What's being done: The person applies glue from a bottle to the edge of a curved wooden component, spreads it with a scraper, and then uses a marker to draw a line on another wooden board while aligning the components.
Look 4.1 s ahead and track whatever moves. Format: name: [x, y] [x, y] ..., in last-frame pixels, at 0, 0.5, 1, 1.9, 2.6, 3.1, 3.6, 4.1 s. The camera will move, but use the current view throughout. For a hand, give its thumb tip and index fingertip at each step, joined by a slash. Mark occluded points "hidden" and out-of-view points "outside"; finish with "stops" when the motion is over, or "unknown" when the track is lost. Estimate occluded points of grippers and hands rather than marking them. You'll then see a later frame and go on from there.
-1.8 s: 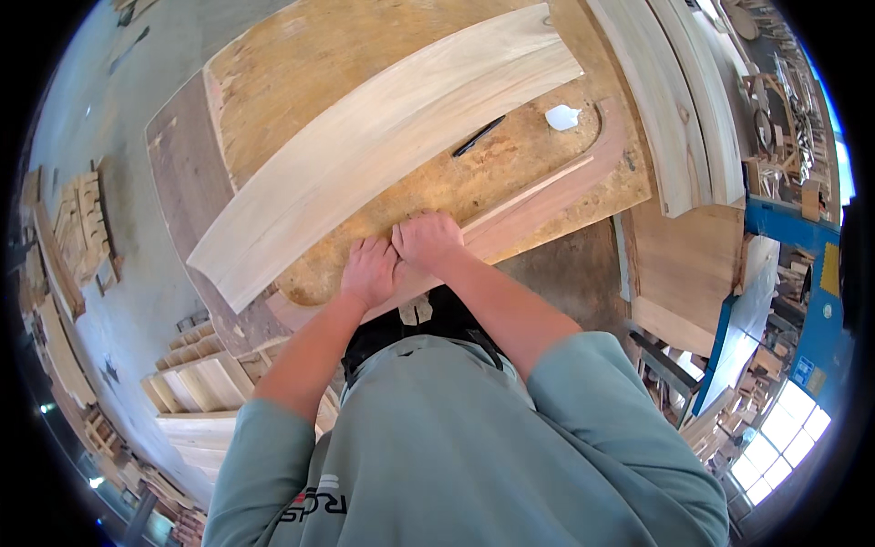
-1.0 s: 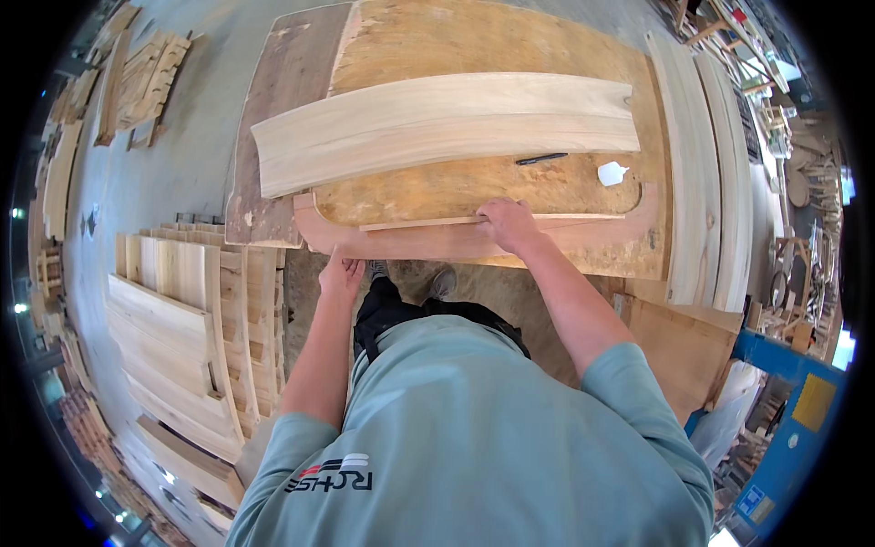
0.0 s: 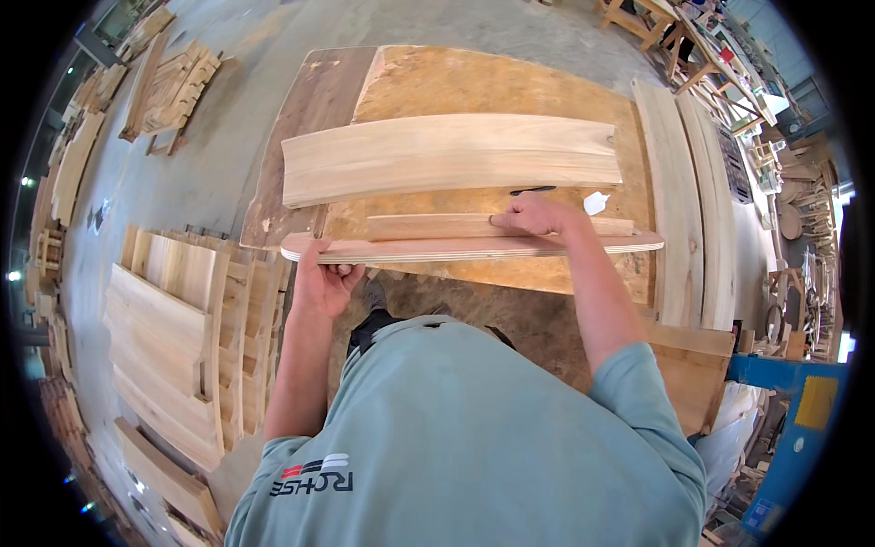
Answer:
curved wooden template with attached strip: [465, 248] [470, 247] [479, 245] [489, 254] [510, 264] [470, 266] [452, 263] [449, 261]
small white glue bottle: [595, 204] [595, 204] [595, 204] [595, 204] [585, 207] [564, 197] [448, 224] [431, 229]
left hand: [327, 239]/[334, 246] [327, 236]/[330, 246] [323, 235]/[325, 242] [358, 239]/[378, 244] [368, 245]/[384, 240] [374, 251]/[388, 247] [381, 246]/[402, 240] [384, 243]/[407, 239]
right hand: [493, 220]/[527, 229] [494, 219]/[510, 223] [505, 255]/[516, 207] [523, 258]/[523, 223] [592, 219]/[600, 202] [557, 203]/[554, 198] [456, 232]/[450, 222] [440, 235]/[442, 223]

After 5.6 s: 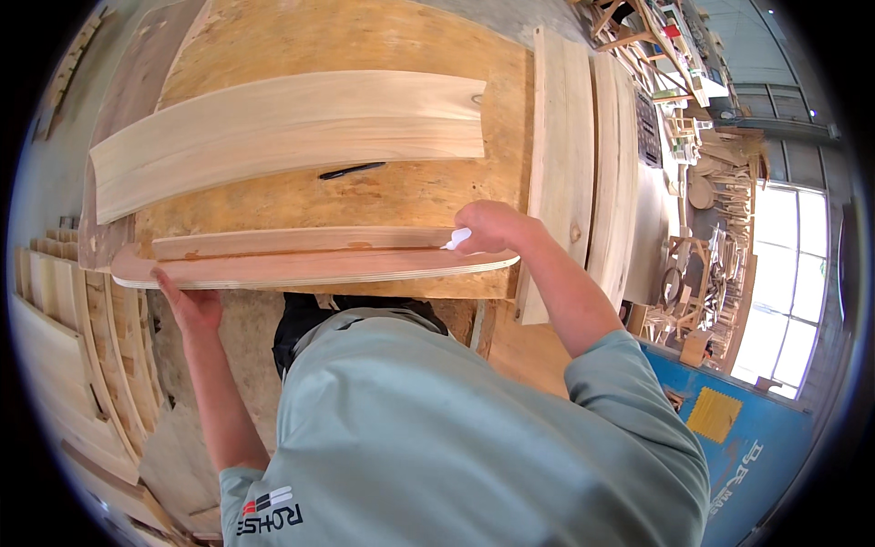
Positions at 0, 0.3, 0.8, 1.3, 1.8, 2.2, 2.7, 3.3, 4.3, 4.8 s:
curved wooden template with attached strip: [317, 265] [325, 267] [328, 281] [318, 285] [314, 286] [308, 286] [307, 296] stops
small white glue bottle: [458, 238] [481, 240] [501, 190] [492, 183] stops
left hand: [154, 271]/[175, 255] [151, 271]/[173, 255] [168, 291]/[185, 274] [206, 292]/[220, 286] [193, 293]/[201, 296] [218, 244]/[209, 251] [223, 248]/[217, 255] [220, 258]/[217, 261] [213, 263]/[212, 262] [211, 261]/[210, 261]
right hand: [464, 251]/[471, 238] [480, 251]/[486, 240] [494, 197]/[498, 187] [485, 185]/[495, 177] [497, 202]/[502, 195] [364, 245]/[380, 246] [378, 240]/[393, 252] [381, 252]/[392, 255] [373, 252]/[386, 253] [372, 252]/[385, 254]

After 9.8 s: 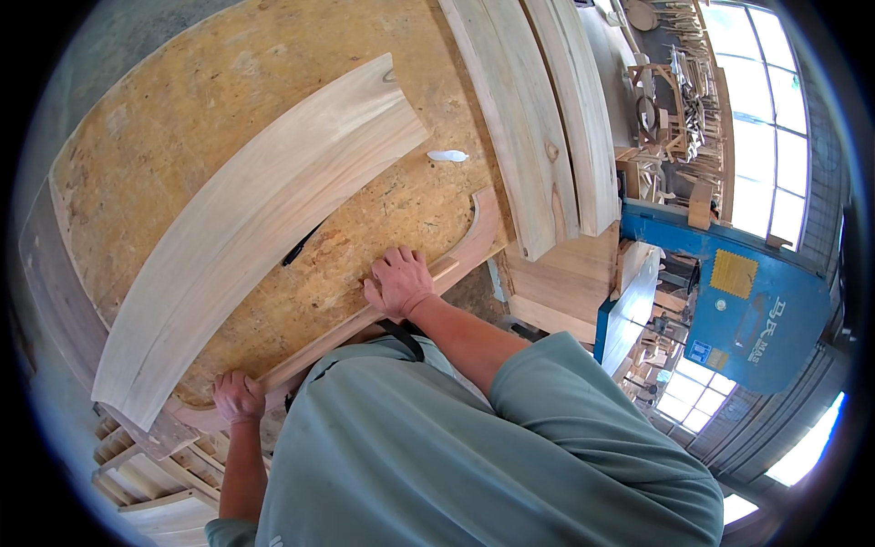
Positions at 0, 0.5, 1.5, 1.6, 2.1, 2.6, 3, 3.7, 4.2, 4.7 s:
right hand: [369, 285]/[380, 274] [369, 284]/[380, 273] [369, 284]/[380, 274] [369, 285]/[380, 274] [370, 284]/[380, 274] [370, 284]/[380, 277] [370, 284]/[380, 276] [371, 283]/[381, 276] [371, 280]/[383, 272] [333, 255]/[333, 243]

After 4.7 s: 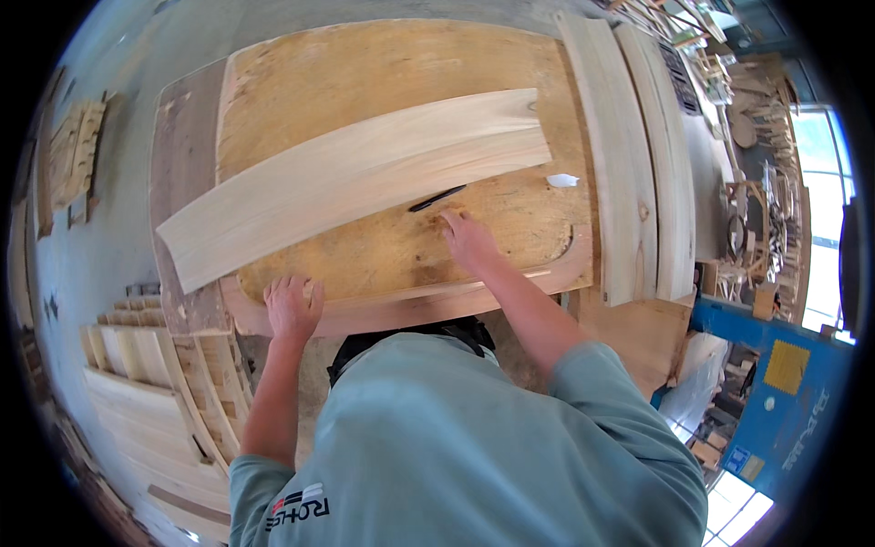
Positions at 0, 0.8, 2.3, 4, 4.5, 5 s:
curved wooden template with attached strip: [403, 309] [384, 313] [458, 295] [275, 219] [355, 213] [349, 213]
black marker pen: [436, 198] [470, 268] [588, 251] [259, 212] [365, 198] [360, 192]
left hand: [316, 287]/[308, 285] [354, 305]/[356, 303] [345, 357]/[334, 296] [313, 240]/[298, 209] [212, 300]/[220, 288] [204, 284]/[213, 278]
right hand: [447, 231]/[450, 224] [478, 266]/[486, 263] [574, 229]/[576, 236] [298, 268]/[277, 202] [395, 221]/[369, 183] [388, 220]/[367, 184]

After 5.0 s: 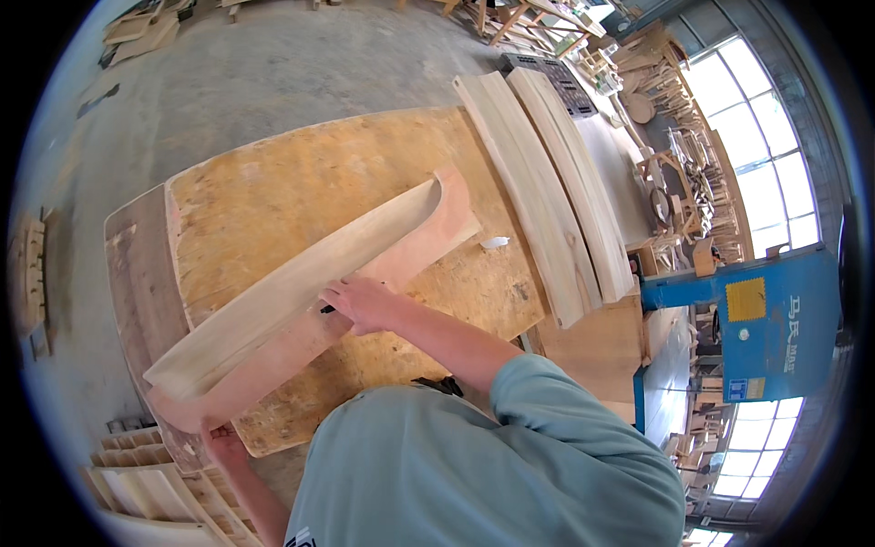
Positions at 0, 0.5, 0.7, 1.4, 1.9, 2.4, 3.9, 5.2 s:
curved wooden template with attached strip: [317, 325] [310, 327] [298, 321] [206, 187] [313, 267] [307, 274] [336, 246] [335, 252]
small white glue bottle: [495, 242] [495, 242] [495, 242] [495, 242] [495, 242] [495, 242] [495, 242] [499, 205]
black marker pen: [328, 309] [325, 307] [305, 306] [252, 192] [356, 291] [358, 295] [503, 286] [498, 220]
left hand: [201, 420]/[206, 413] [190, 415]/[195, 407] [165, 425]/[166, 406] [233, 373]/[212, 358] [190, 378]/[183, 380] [189, 362]/[178, 355] [270, 321]/[250, 278] [309, 292]/[289, 250]
right hand: [357, 324]/[329, 298] [353, 322]/[331, 300] [332, 326]/[309, 299] [191, 235]/[219, 180] [334, 252]/[341, 273] [332, 264]/[337, 283] [487, 283]/[491, 280] [488, 221]/[491, 211]

